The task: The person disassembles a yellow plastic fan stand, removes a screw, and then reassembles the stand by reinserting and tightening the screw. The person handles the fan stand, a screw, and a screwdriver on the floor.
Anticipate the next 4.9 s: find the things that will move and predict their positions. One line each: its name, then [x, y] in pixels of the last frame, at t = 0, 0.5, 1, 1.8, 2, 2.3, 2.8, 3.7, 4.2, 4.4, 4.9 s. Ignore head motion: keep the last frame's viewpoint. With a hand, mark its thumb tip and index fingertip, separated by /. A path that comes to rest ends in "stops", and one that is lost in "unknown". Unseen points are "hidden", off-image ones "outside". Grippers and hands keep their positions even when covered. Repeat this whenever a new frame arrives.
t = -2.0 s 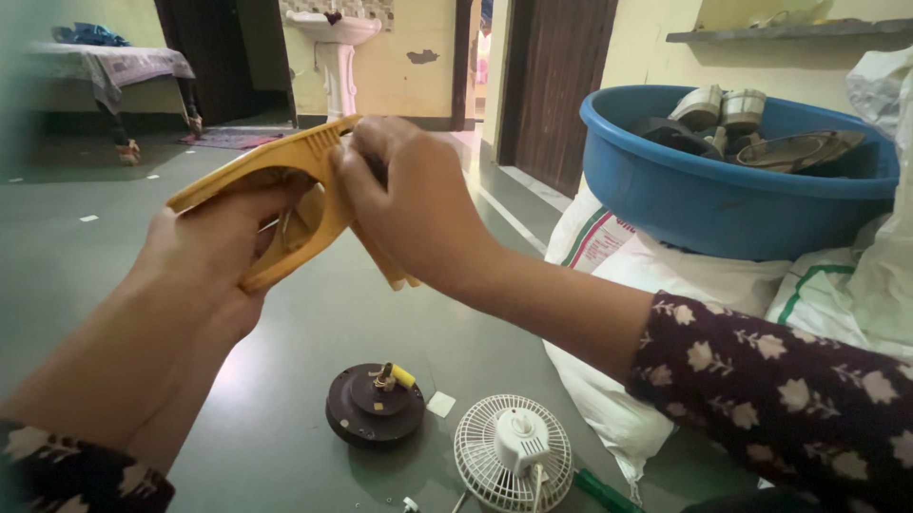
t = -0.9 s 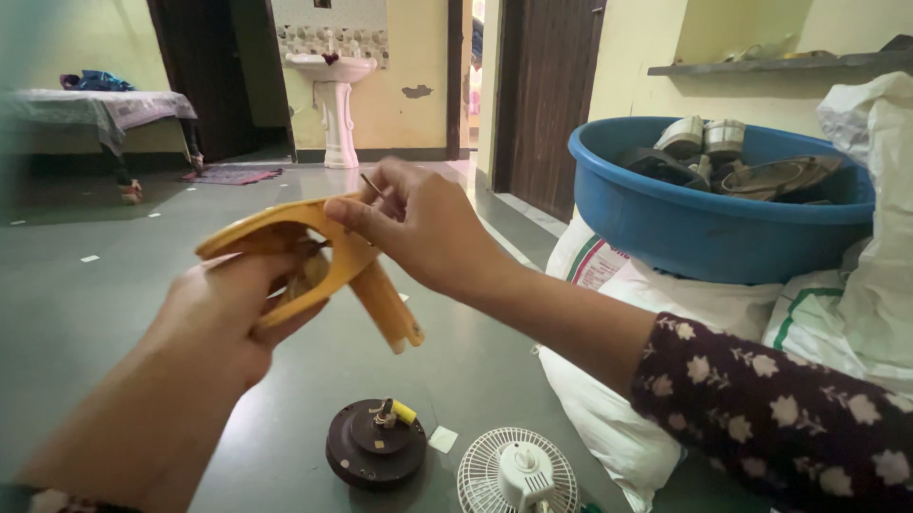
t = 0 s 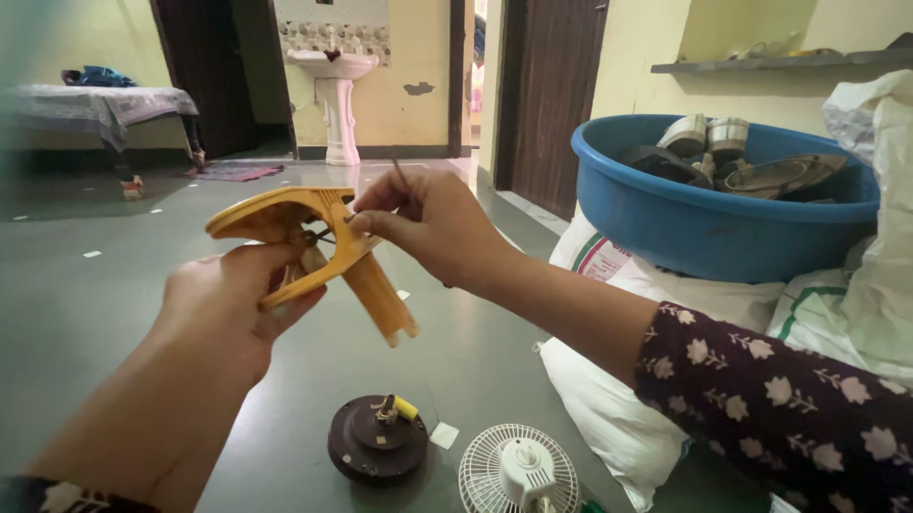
yellow plastic clamp fan stand: [325, 245] [316, 242] [317, 244] [318, 242] [323, 244] [322, 242] [327, 239] [324, 258] [312, 281] [323, 282] [348, 300]
thin black-handled screwdriver: [408, 192] [385, 181] [410, 216] [402, 204] [394, 195] [392, 192] [392, 189] [386, 201] [367, 215] [371, 212] [357, 224]
left hand: [288, 240]/[290, 243] [278, 237]/[282, 241] [283, 240]/[283, 237] [281, 237]/[283, 238] [287, 239]/[286, 240] [284, 236]/[286, 236] [287, 237]/[288, 232] [277, 196]/[310, 210] [304, 245]/[318, 259] [305, 248]/[320, 258] [335, 273]/[312, 245]
right hand: [357, 219]/[361, 213] [342, 215]/[357, 215] [336, 208]/[358, 219] [346, 217]/[358, 212] [347, 214]/[360, 219] [345, 208]/[358, 206] [344, 192]/[365, 213] [346, 209]/[358, 214] [328, 246]/[328, 235] [341, 242]/[335, 234] [346, 259]/[348, 250]

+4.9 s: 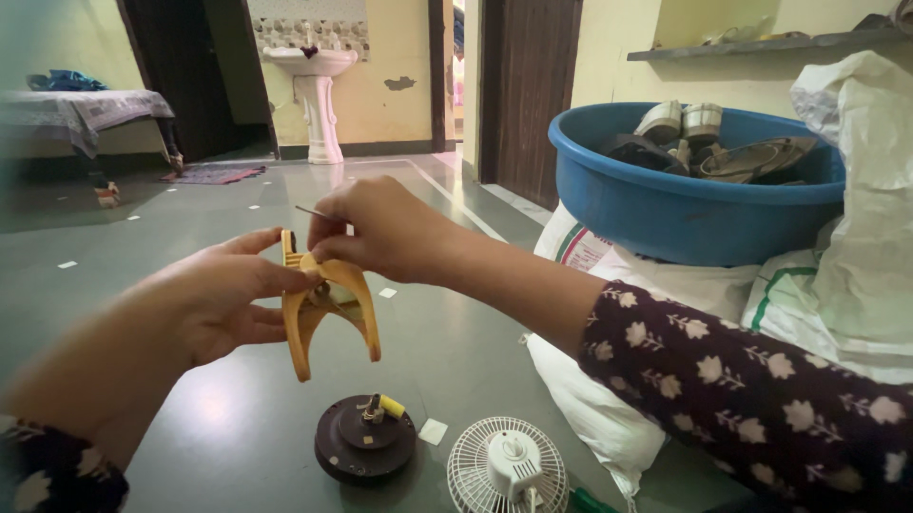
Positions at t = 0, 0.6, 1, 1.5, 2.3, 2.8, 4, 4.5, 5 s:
yellow plastic clamp fan stand: [325, 296] [326, 291] [337, 285] [338, 287] [324, 273] [322, 270] [306, 275] [308, 277] [302, 273]
thin black-handled screwdriver: [331, 219] [331, 208] [357, 199] [376, 212] [373, 205] [371, 204] [348, 191] [359, 192] [361, 192]
left hand: [311, 269]/[287, 242] [305, 271]/[278, 225] [314, 262]/[283, 219] [305, 257]/[303, 261] [295, 241]/[299, 250] [299, 247]/[291, 247] [295, 243]/[275, 242] stops
right hand: [321, 254]/[323, 246] [307, 255]/[319, 242] [319, 249]/[332, 237] [323, 242]/[328, 236] [319, 228]/[320, 228] [302, 219]/[329, 218] [310, 230]/[318, 223] [313, 231]/[313, 219] [315, 226]/[332, 214]

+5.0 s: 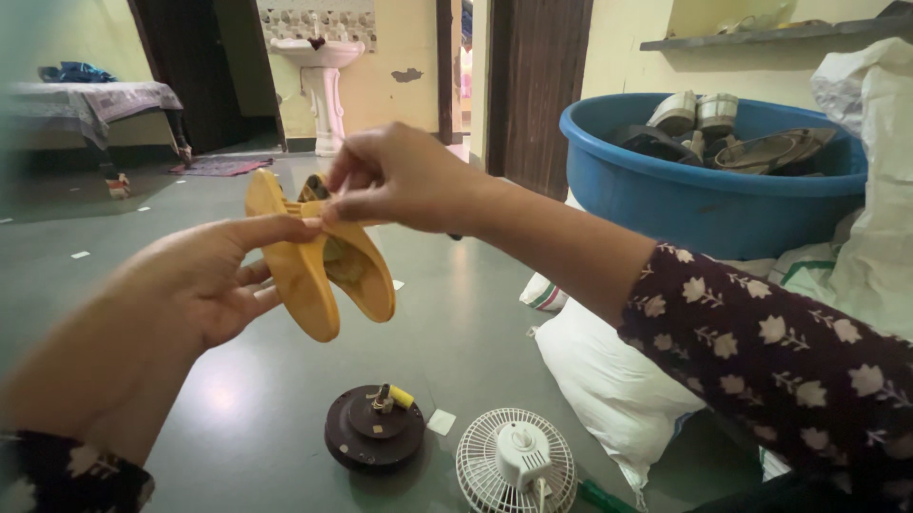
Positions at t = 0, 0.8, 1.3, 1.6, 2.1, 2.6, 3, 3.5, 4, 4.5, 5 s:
yellow plastic clamp fan stand: [314, 259] [317, 260] [314, 259] [316, 259] [323, 257] [317, 255] [313, 252] [312, 254] [313, 236] [321, 206] [337, 203]
thin black-handled screwdriver: [374, 177] [373, 178] [361, 167] [358, 170] [345, 171] [351, 170] [342, 170] [361, 172] [409, 236] [369, 324] [375, 317]
left hand: [306, 227]/[288, 226] [311, 228]/[292, 227] [309, 224]/[290, 228] [310, 222]/[294, 227] [309, 217]/[300, 218] [305, 216]/[289, 222] [311, 222]/[298, 224] [303, 220]/[292, 229] [301, 219]/[301, 212] [279, 201]/[312, 196] [303, 175]/[330, 191]
right hand: [328, 211]/[345, 199] [324, 210]/[344, 205] [335, 219]/[335, 205] [317, 201]/[336, 201] [312, 190]/[348, 198] [337, 209]/[326, 192] [314, 196]/[329, 189] [325, 202]/[327, 194] [315, 195]/[347, 189] [302, 203]/[311, 234] [328, 192]/[327, 220]

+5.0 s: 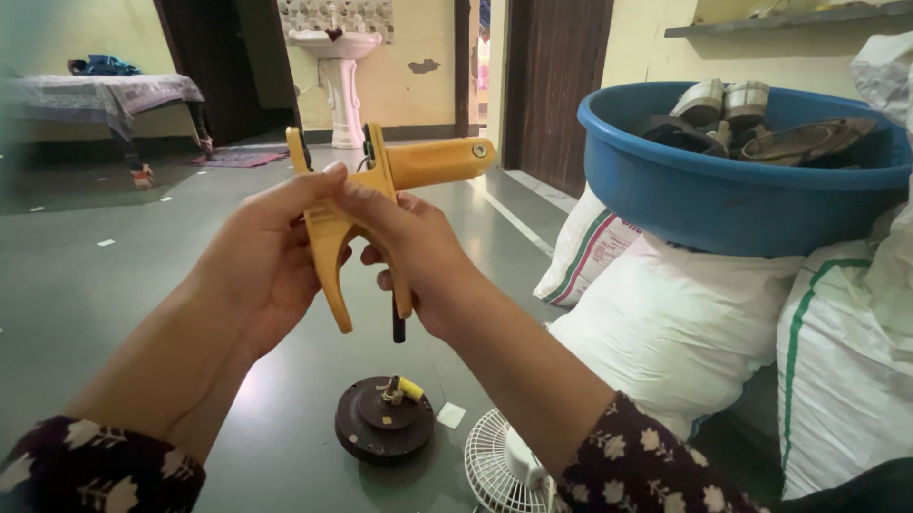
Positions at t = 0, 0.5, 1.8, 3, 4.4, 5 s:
yellow plastic clamp fan stand: [359, 197] [372, 207] [315, 454] outside [333, 507] [342, 499]
thin black-handled screwdriver: [398, 311] [409, 309] [429, 445] [403, 510] [375, 466] [391, 459]
left hand: [325, 169]/[352, 185] [334, 191]/[358, 204] [310, 447]/[362, 425] outside outside/[347, 491] [337, 507]/[354, 486]
right hand: [351, 186]/[348, 213] [366, 179]/[362, 224] [389, 440]/[391, 438] outside/[371, 510] [356, 469]/[360, 471] [367, 466]/[370, 470]

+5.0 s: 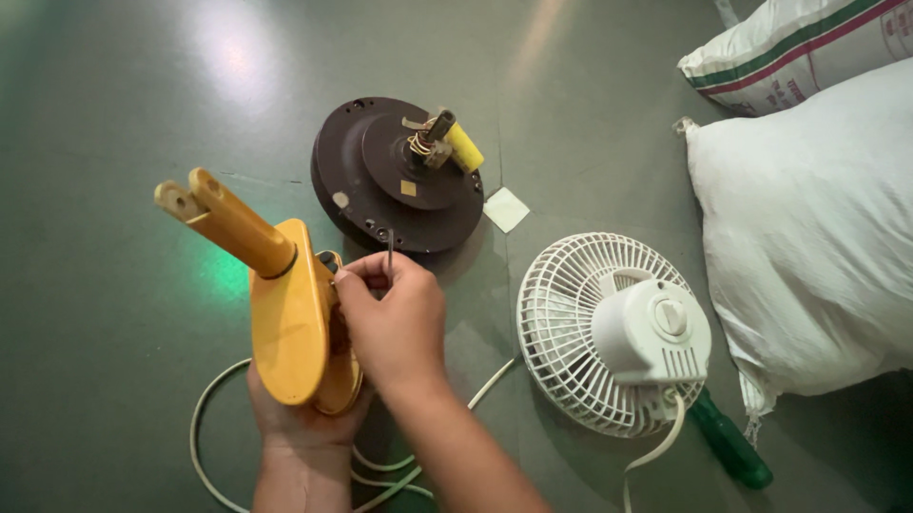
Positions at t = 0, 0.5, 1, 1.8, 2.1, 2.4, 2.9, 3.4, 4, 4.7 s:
yellow plastic clamp fan stand: [288, 306] [303, 281] [270, 289] [270, 307] [271, 308] [275, 306] [289, 296] [288, 295] [297, 289] [302, 281]
thin black-handled screwdriver: [391, 274] [415, 296] [421, 300] [417, 308] [401, 321] [393, 317] [395, 249] [386, 261] [370, 285] [408, 296]
long metal screw: hidden hidden [317, 267] [310, 285] [311, 288] [316, 286] [336, 277] hidden hidden hidden
left hand: [277, 317]/[314, 290] [293, 284]/[331, 259] [271, 303]/[313, 262] [265, 315]/[310, 271] [266, 315]/[311, 275] [269, 314]/[313, 274] [281, 310]/[320, 285] [284, 309]/[323, 284] [287, 296]/[326, 272] [265, 277]/[325, 251]
right hand: [342, 273]/[347, 279] [352, 254]/[353, 263] [352, 250]/[356, 244] [401, 352]/[410, 308] [394, 342]/[399, 330] [390, 330]/[396, 319] [343, 251]/[358, 251] [337, 269]/[350, 268] [343, 268]/[347, 255] [352, 257]/[350, 264]

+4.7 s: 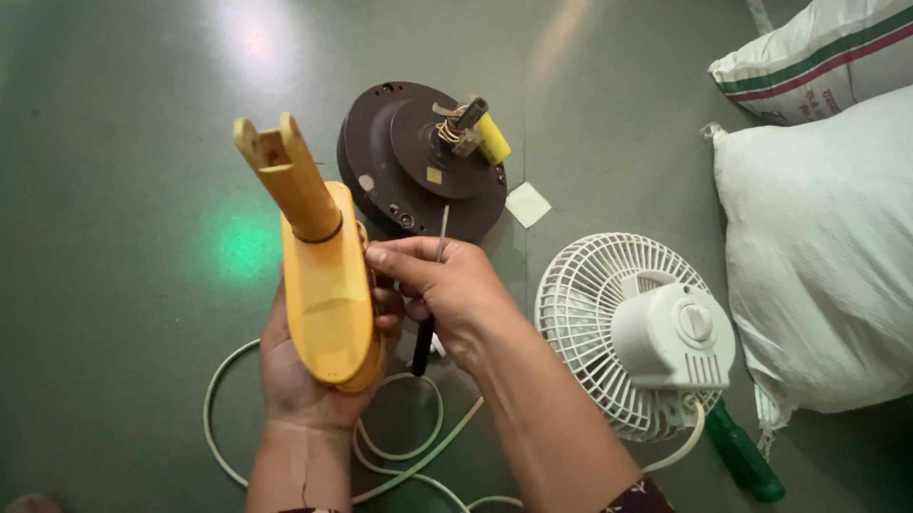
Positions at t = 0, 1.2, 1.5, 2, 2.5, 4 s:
thin black-handled screwdriver: [431, 292] [442, 286] [449, 282] [450, 273] [431, 243] [448, 271]
left hand: [289, 265]/[350, 242] [307, 267]/[359, 239] stops
right hand: [377, 249]/[374, 256] [385, 252]/[381, 242] [388, 251]/[386, 246] [394, 253]/[384, 249] [382, 235]/[388, 263] [393, 259]/[390, 244]

